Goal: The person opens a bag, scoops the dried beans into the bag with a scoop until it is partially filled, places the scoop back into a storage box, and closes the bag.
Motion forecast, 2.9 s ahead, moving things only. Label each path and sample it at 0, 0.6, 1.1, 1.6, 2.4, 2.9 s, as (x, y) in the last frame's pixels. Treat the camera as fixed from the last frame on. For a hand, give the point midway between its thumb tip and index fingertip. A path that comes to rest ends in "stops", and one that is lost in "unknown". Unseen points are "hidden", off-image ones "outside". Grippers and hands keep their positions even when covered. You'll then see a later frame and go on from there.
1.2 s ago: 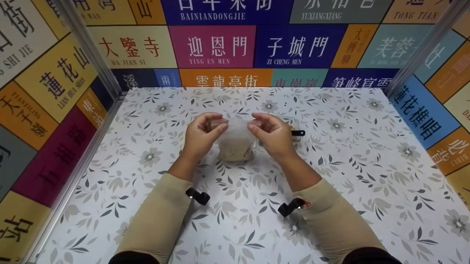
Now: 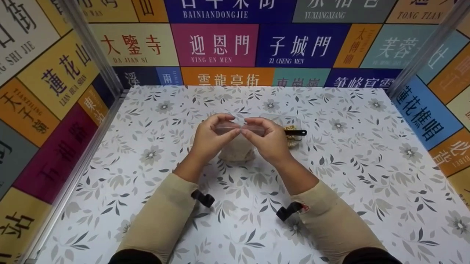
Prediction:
clear zip bag of dried beans: (237, 146) (237, 144) (238, 138) (237, 138) stops
left hand: (242, 121) (236, 118) (222, 113) (219, 111) (212, 102) (231, 95)
right hand: (249, 122) (253, 118) (264, 114) (264, 111) (266, 106) (294, 92)

